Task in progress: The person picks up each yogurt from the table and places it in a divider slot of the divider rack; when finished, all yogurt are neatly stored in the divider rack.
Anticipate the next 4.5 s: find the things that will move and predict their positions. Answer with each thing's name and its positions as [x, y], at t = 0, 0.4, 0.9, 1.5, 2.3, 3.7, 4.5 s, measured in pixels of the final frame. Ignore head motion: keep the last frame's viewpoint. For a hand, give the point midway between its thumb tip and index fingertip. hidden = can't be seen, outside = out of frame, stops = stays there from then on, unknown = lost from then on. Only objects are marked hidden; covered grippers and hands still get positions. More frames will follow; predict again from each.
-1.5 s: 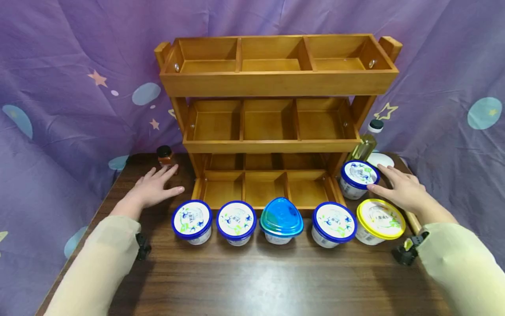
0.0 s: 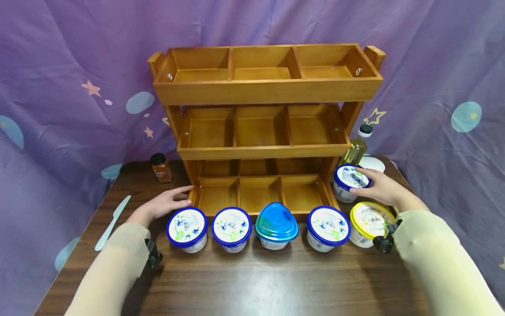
round yogurt cup with blue-rimmed lid: [351, 182] [350, 181] [348, 181] [349, 182] [353, 181] [330, 184] [308, 189]
right hand: [357, 179] [353, 178] [349, 178] [350, 181] [355, 179] [334, 185] [312, 190]

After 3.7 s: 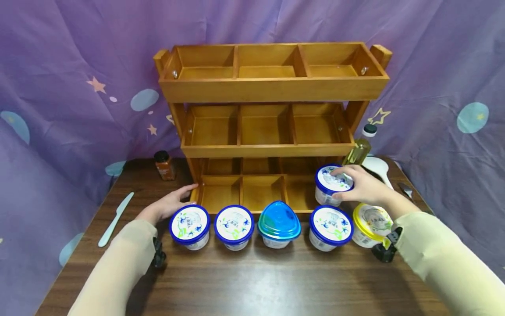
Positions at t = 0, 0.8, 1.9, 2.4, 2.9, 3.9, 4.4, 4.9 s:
round yogurt cup with blue-rimmed lid: [333, 183] [313, 187] [312, 186] stops
right hand: [337, 184] [315, 190] [314, 187] [334, 189] [357, 200] [379, 221] [377, 224] [376, 219]

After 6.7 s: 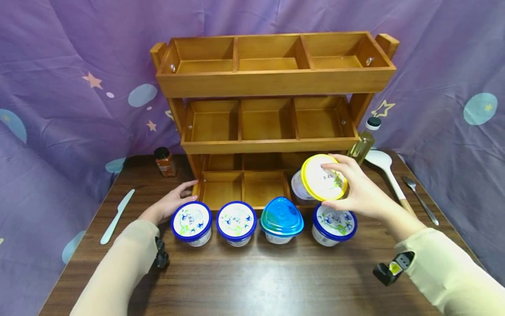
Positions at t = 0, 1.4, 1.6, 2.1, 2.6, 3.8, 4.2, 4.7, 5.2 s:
round yogurt cup with yellow-rimmed lid: [320, 179] [276, 177] [272, 178] [268, 180] [266, 182] stops
right hand: [328, 185] [283, 176] [279, 178] [276, 180] [273, 181] [274, 183] [278, 181] [295, 183] [316, 189]

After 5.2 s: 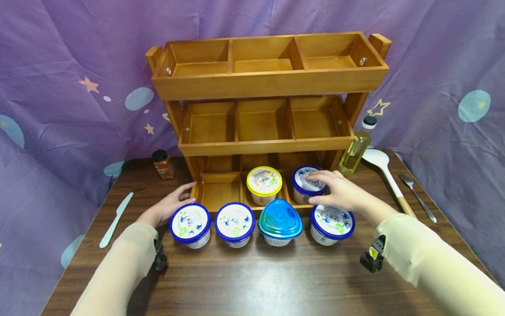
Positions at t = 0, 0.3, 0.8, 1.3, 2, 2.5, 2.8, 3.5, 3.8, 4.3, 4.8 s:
round yogurt cup with blue-rimmed lid: [331, 224] [331, 224] [329, 222] [329, 222] [326, 218] [321, 202] [313, 192] [270, 184] [255, 186] [231, 184] [221, 182]
right hand: [313, 189] [325, 199] [333, 215] [334, 220] [336, 216] [336, 201] [330, 191] [285, 184] [265, 186] [240, 188] [232, 185]

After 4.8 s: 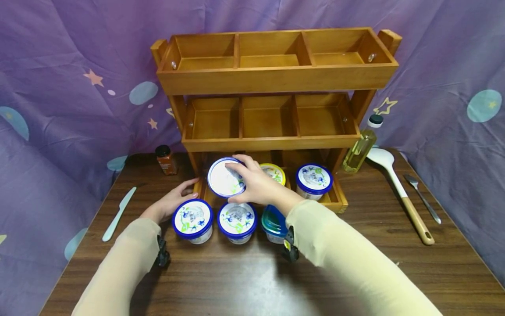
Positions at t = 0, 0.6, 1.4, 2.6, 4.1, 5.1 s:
round yogurt cup with blue-rimmed lid: [227, 179] [222, 181] [219, 187] stops
right hand: [235, 182] [228, 182] [226, 187] [233, 185] [284, 211] [286, 219]

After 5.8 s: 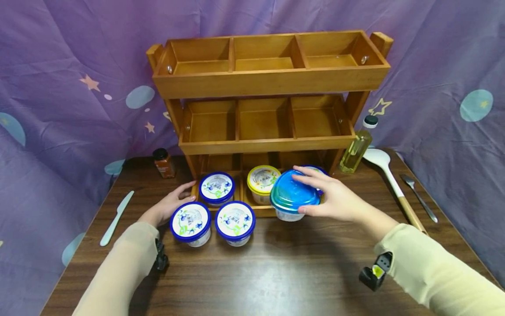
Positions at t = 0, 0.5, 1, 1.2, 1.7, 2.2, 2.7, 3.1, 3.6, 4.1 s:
yogurt cup with triangular turquoise lid: [294, 195] [306, 176] [326, 144] [331, 128] [328, 120] [322, 119] stops
right hand: [301, 194] [315, 176] [335, 146] [345, 132] [341, 128] [335, 129] [337, 118] [339, 114] [342, 115] [347, 124]

